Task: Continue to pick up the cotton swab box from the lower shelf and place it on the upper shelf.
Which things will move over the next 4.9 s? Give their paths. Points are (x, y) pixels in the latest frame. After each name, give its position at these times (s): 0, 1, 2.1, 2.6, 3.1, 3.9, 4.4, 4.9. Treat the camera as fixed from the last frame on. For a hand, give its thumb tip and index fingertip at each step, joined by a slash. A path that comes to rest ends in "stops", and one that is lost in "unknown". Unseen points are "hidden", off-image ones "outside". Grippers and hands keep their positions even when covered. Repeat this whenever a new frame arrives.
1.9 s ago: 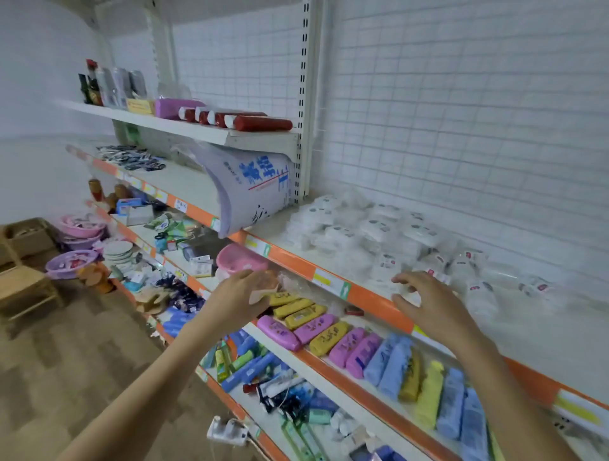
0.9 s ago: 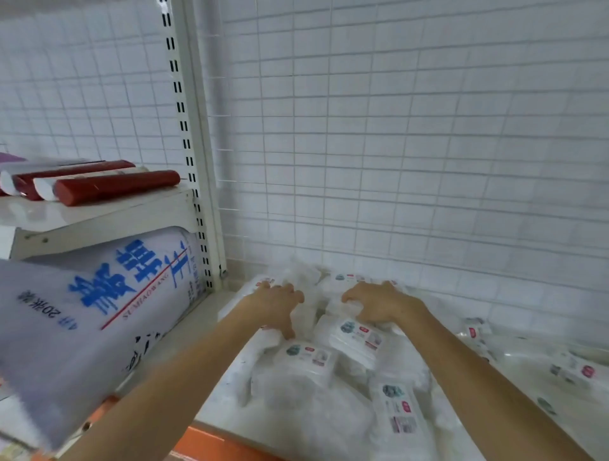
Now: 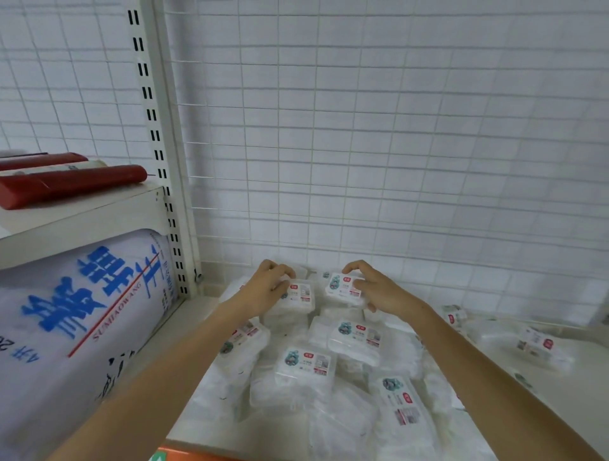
clear cotton swab box: (296, 297) (305, 280) outside outside outside outside outside outside
clear cotton swab box: (346, 288) (387, 285) hidden hidden outside outside outside outside
left hand: (286, 281)/(293, 275) (297, 297)/(299, 259) outside outside outside outside outside outside
right hand: (354, 282)/(342, 275) (385, 304)/(394, 261) unknown

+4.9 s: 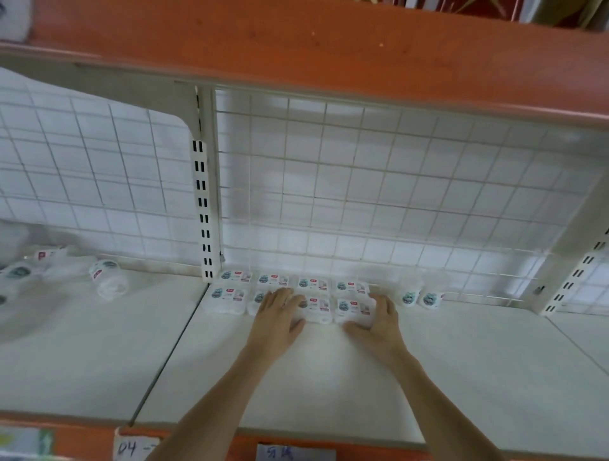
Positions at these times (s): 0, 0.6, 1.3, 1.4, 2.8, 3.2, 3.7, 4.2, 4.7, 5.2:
clear cotton swab box: (313, 309) (301, 311) stops
clear cotton swab box: (354, 310) (340, 316) stops
left hand: (299, 327)/(300, 307) (246, 392)/(248, 371) unknown
right hand: (345, 327)/(367, 295) (406, 422)/(403, 397) outside outside outside outside outside outside outside outside

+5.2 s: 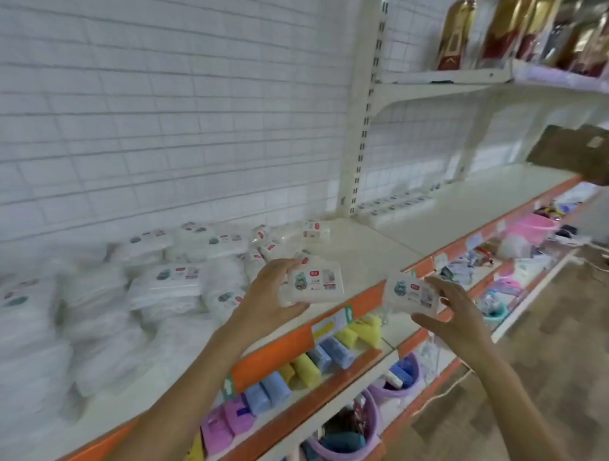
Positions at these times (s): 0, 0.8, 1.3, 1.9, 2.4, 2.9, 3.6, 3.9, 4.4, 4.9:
clear cotton swab box: (315, 282) (497, 340) (509, 277) (440, 213) (393, 222) (390, 223) (391, 222) (398, 220) stops
clear cotton swab box: (413, 294) outside outside (524, 216) (422, 213) (414, 213) stops
left hand: (310, 301)/(301, 259) (492, 357)/(482, 316) (513, 291)/(499, 261) (444, 223)/(431, 204) (395, 232)/(379, 217) (392, 233)/(377, 221) (397, 231)/(374, 214) (401, 226)/(383, 213) (482, 263)/(461, 264) (555, 428)/(520, 412)
right hand: (413, 318)/(423, 280) outside outside (527, 230)/(523, 205) (428, 222)/(415, 206) (419, 220)/(412, 211) (419, 221)/(411, 209) (437, 213)/(429, 198) (511, 247)/(501, 241) (532, 324)/(511, 316)

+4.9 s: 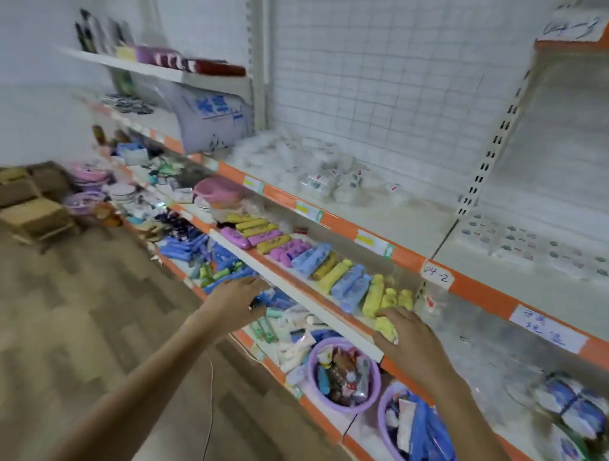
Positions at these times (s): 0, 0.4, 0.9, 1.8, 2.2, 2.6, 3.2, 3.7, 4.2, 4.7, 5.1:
clear cotton swab box: hidden hidden hidden (311, 138) (317, 142) (312, 141) (300, 137) (301, 134) (305, 124) (311, 202) (338, 272)
clear cotton swab box: hidden hidden hidden (327, 142) (328, 143) (327, 146) (327, 146) (335, 127) (336, 136) (335, 247) (327, 345)
left hand: (266, 299)/(272, 279) (169, 243)/(173, 231) (201, 179)/(209, 169) (303, 140)/(307, 129) (313, 147)/(318, 140) (309, 145)/(317, 134) (296, 142)/(305, 129) (297, 140)/(306, 125) (300, 134)/(309, 113) (295, 202)/(325, 194) (321, 280)/(352, 258)
right hand: (374, 327)/(373, 308) (268, 241)/(271, 229) (284, 179)/(288, 171) (316, 144)/(337, 148) (314, 148)/(335, 150) (325, 139)/(335, 144) (329, 152)/(327, 143) (329, 136)/(344, 119) (330, 151)/(348, 128) (322, 260)/(358, 246) (319, 364)/(346, 343)

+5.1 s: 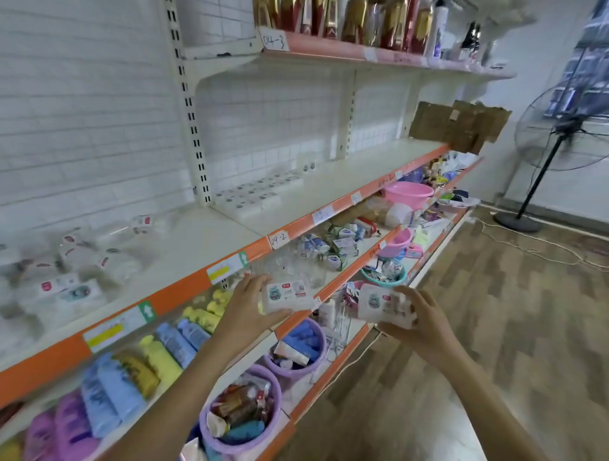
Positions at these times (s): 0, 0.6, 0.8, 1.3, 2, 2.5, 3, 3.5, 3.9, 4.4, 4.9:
clear cotton swab box: (286, 295) (319, 211) (312, 193) (295, 183) (287, 191) stops
clear cotton swab box: (384, 305) (389, 220) (381, 197) (332, 172) (305, 182) stops
left hand: (294, 312)/(273, 277) (322, 220)/(306, 200) (318, 201)/(299, 185) (302, 189)/(286, 175) (291, 194)/(272, 183) (287, 198)/(278, 194) (292, 191)/(277, 180) (335, 217)/(325, 219) (368, 297)/(349, 299) outside outside
right hand: (380, 328)/(389, 287) (388, 233)/(390, 205) (381, 210)/(380, 186) (334, 181)/(330, 164) (310, 185)/(301, 175) (309, 185)/(304, 179) (318, 179)/(312, 171) (374, 185)/(367, 181) (383, 236)/(372, 233) (320, 309)/(301, 307) (160, 328)/(141, 322)

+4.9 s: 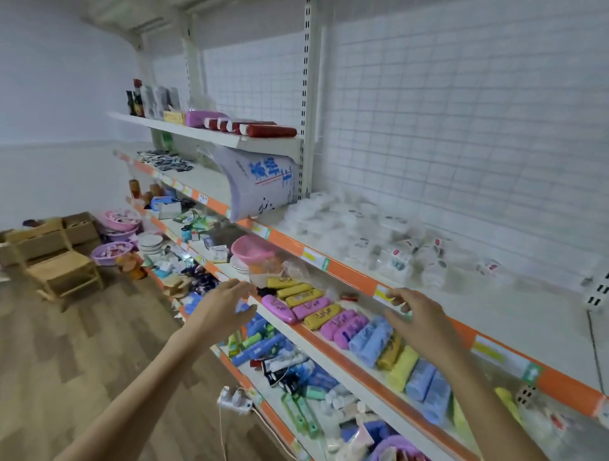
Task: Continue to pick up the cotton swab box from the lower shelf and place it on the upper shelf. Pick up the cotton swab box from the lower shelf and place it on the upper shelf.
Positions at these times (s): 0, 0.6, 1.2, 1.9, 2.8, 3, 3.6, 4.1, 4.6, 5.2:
clear cotton swab box: hidden (295, 216) (304, 215) (298, 209) (302, 207) (312, 208) (415, 314) (565, 458) outside outside
clear cotton swab box: hidden (316, 222) (316, 224) (315, 217) (327, 212) (351, 222) (510, 460) outside outside outside
left hand: (255, 302)/(258, 286) (283, 218)/(285, 207) (298, 219)/(308, 206) (299, 194)/(297, 201) (293, 212)/(300, 194) (302, 213)/(309, 193) (391, 314)/(418, 295) (530, 454)/(567, 421) outside outside
right hand: (384, 310)/(384, 297) (321, 224)/(322, 214) (311, 232)/(317, 218) (322, 211)/(318, 210) (325, 221)/(338, 202) (346, 234)/(365, 213) outside outside outside outside

